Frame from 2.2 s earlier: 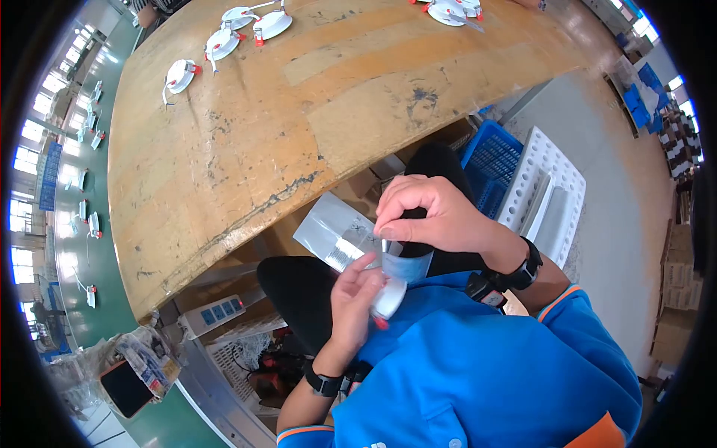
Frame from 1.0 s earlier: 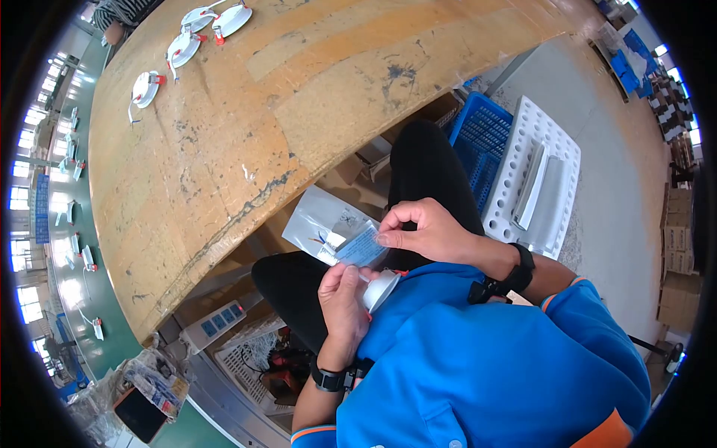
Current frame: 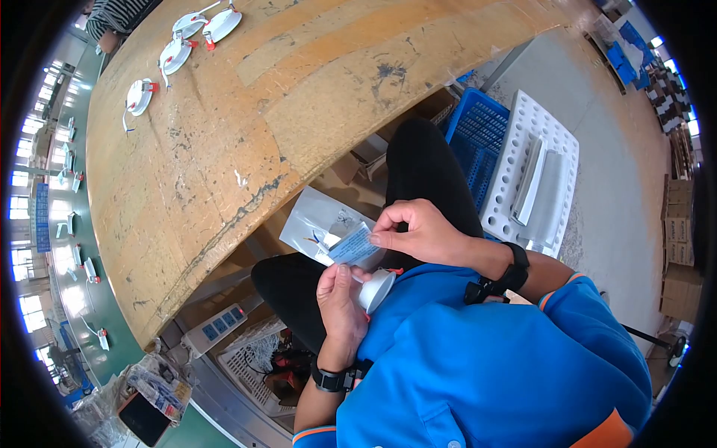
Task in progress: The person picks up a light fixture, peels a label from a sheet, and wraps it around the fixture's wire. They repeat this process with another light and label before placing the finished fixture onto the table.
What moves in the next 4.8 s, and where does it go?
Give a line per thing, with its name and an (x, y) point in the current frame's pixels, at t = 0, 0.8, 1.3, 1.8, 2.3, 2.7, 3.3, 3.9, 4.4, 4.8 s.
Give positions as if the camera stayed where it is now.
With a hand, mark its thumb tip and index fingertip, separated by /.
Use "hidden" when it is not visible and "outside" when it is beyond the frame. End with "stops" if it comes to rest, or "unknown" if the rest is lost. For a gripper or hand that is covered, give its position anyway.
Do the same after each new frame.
white round light fixture with red clips: (376, 290) (375, 289) (375, 289) (375, 289) (377, 291) (378, 297) (318, 293) (179, 206) stops
silver printed label: (353, 245) (352, 244) (352, 245) (353, 245) (349, 247) (337, 249) (308, 277) (246, 179) (241, 184) (241, 188)

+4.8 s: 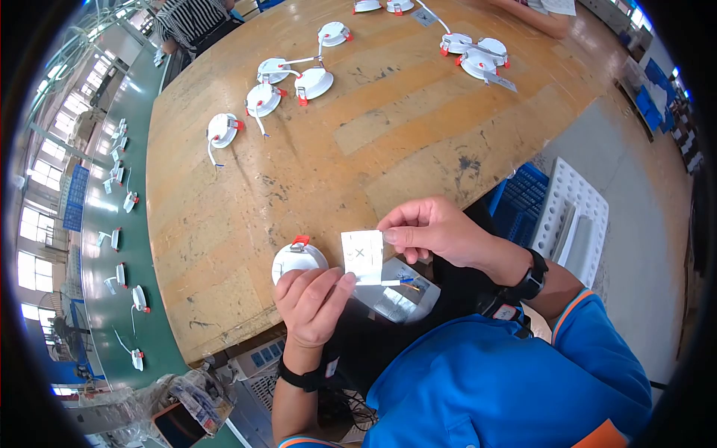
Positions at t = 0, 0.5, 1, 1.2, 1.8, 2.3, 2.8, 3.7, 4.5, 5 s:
white round light fixture with red clips: (298, 263) (263, 242) (280, 239) (280, 241) (272, 246) (282, 237) (282, 239) (281, 249) stops
silver printed label: (362, 256) (322, 248) (323, 264) (325, 264) (321, 268) (327, 261) (329, 259) (341, 265) (332, 268) (338, 272)
left hand: (345, 288)/(351, 276) (311, 273)/(316, 252) (325, 278)/(336, 287) (329, 281)/(339, 288) (323, 285)/(331, 284) (330, 277)/(339, 276) (336, 270)/(347, 271) (340, 278)/(339, 282) (350, 277)/(343, 280) (343, 277)/(341, 282)
right hand: (388, 235)/(382, 241) (348, 254)/(352, 253) (346, 285)/(351, 283) (350, 288)/(360, 287) (350, 296)/(353, 294) (346, 268)/(348, 271) (358, 274)/(359, 268) (369, 226)/(364, 217) (341, 261)/(348, 256) (344, 263)/(351, 261)

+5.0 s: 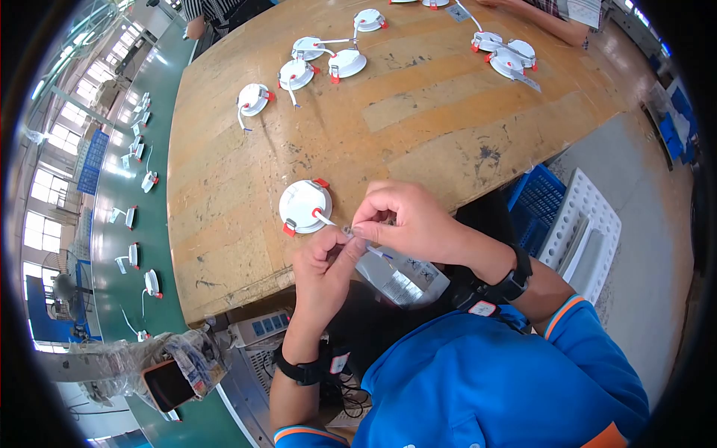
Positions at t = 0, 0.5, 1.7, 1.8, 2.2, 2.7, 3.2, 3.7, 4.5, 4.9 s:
white round light fixture with red clips: (305, 206) (324, 183) (322, 195) (323, 195) (359, 201) (408, 227) (350, 200) (313, 188) (325, 188) (369, 325)
silver printed label: (354, 235) (355, 199) (389, 201) (390, 204) (417, 210) (472, 226) (412, 199) (380, 186) (378, 184) (406, 282)
white round light fixture with red clips: (151, 283) (151, 283) (142, 291) (139, 286) (131, 240) (129, 198) (152, 175) (190, 141) (330, 59) (330, 59)
white round light fixture with red clips: (148, 183) (148, 183) (148, 183) (148, 183) (148, 183) (143, 176) (160, 197) (191, 142) (365, 65) (365, 65)
left hand: (359, 242)/(356, 247) (339, 227)/(345, 238) (167, 269)/(146, 277) (158, 274)/(137, 286) (155, 277)/(152, 280) (154, 175)/(141, 180) (159, 187)/(155, 183) (173, 118)/(178, 109) (313, 153)/(327, 120) (381, 312)/(391, 300)
right hand: (361, 227)/(368, 226) (375, 163)/(376, 168) (401, 159)/(407, 164) (404, 161)/(411, 165) (429, 156)/(436, 162) (467, 170)/(473, 174) (408, 158)/(419, 165) (386, 178)/(389, 177) (393, 176)/(393, 177) (422, 261)/(421, 262)

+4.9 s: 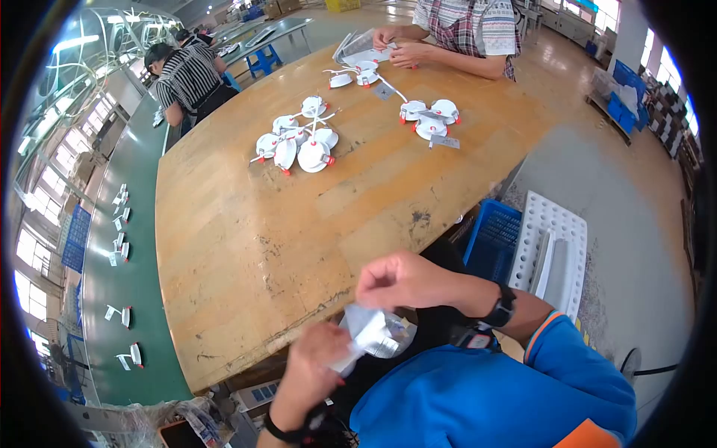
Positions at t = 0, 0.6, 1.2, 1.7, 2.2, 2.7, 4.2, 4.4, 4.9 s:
white round light fixture with red clips: (339, 361) (388, 401) (388, 375) (401, 370) (404, 369) (402, 370) (401, 380) (396, 383) (409, 373)
silver printed label: (358, 323) (362, 365) (369, 339) (378, 337) (385, 334) (377, 343) (357, 349) (340, 364) (376, 362)
left hand: (347, 350)/(353, 339) (371, 377)/(384, 377) (372, 351)/(378, 351) (384, 347)/(389, 346) (390, 346)/(395, 344) (388, 342)/(394, 342) (381, 353)/(382, 350) (383, 351)/(385, 344) (390, 346)/(386, 339)
right hand: (362, 304)/(364, 306) (387, 343)/(374, 346) (405, 318)/(395, 330) (405, 328)/(404, 327) (406, 325)/(406, 320) (400, 344)/(402, 339) (378, 358)/(377, 355) (370, 372)/(368, 370) (398, 341)/(399, 341)

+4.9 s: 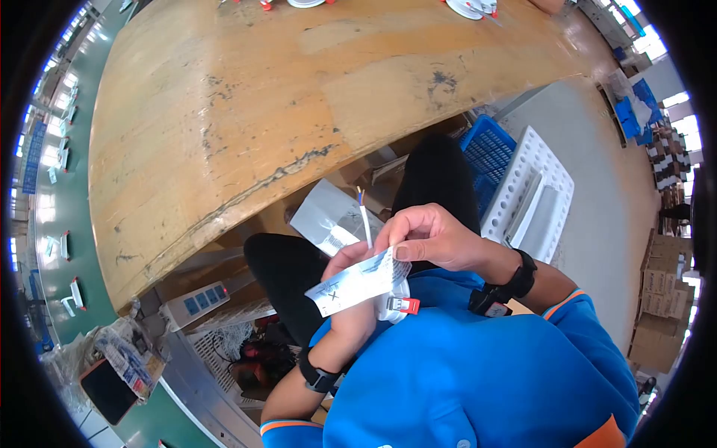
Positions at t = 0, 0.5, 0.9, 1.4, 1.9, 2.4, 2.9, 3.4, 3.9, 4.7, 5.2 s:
white round light fixture with red clips: (395, 301) (399, 297) (406, 297) (406, 294) (406, 295) (406, 296) stops
silver printed label: (357, 282) (361, 260) (372, 248) (374, 238) (374, 241) (375, 241) (374, 242) (371, 246) (379, 241) stops
left hand: (373, 256)/(367, 245) (379, 257)/(378, 244) (390, 264)/(389, 247) (377, 256)/(388, 246) (377, 251)/(388, 245) (376, 251)/(387, 246) (376, 251)/(385, 246) (380, 255)/(387, 248) (385, 253)/(390, 248) (386, 251)/(392, 251) (388, 256)/(394, 255)
right hand: (398, 253)/(396, 253) (407, 228)/(404, 227) (418, 225)/(415, 223) (419, 218)/(415, 215) unknown

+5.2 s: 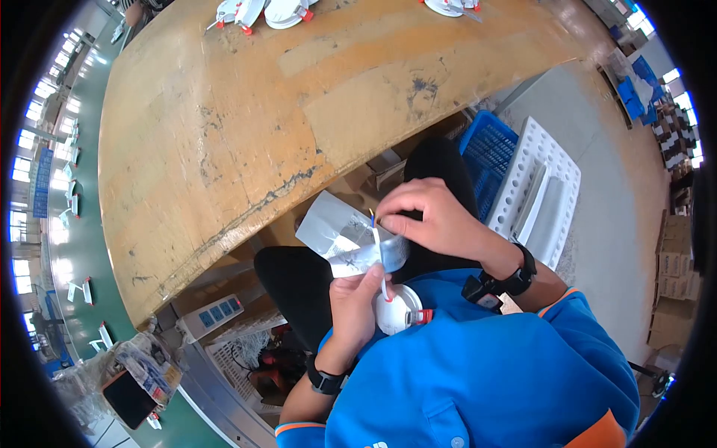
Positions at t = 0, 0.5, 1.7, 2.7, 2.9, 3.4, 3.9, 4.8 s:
white round light fixture with red clips: (398, 309) (399, 302) (384, 306) (380, 298) (379, 296) (382, 293) (386, 307) (382, 339)
silver printed label: (369, 256) (411, 257) (379, 253) (371, 250) (369, 246) (374, 245) (391, 251) (362, 290)
left hand: (377, 267)/(383, 266) (373, 267)/(381, 250) (360, 271)/(362, 259) (357, 273)/(356, 264) (355, 271)/(356, 262) (350, 261)/(371, 267) (363, 270)/(376, 276) (369, 283)/(374, 251)
right hand: (390, 225)/(387, 218) (394, 226)/(389, 224) (410, 254)/(405, 249) (403, 251)/(397, 248) (401, 248)/(397, 246) (404, 255)/(400, 248) (419, 260)/(414, 255) (391, 289)/(388, 282)

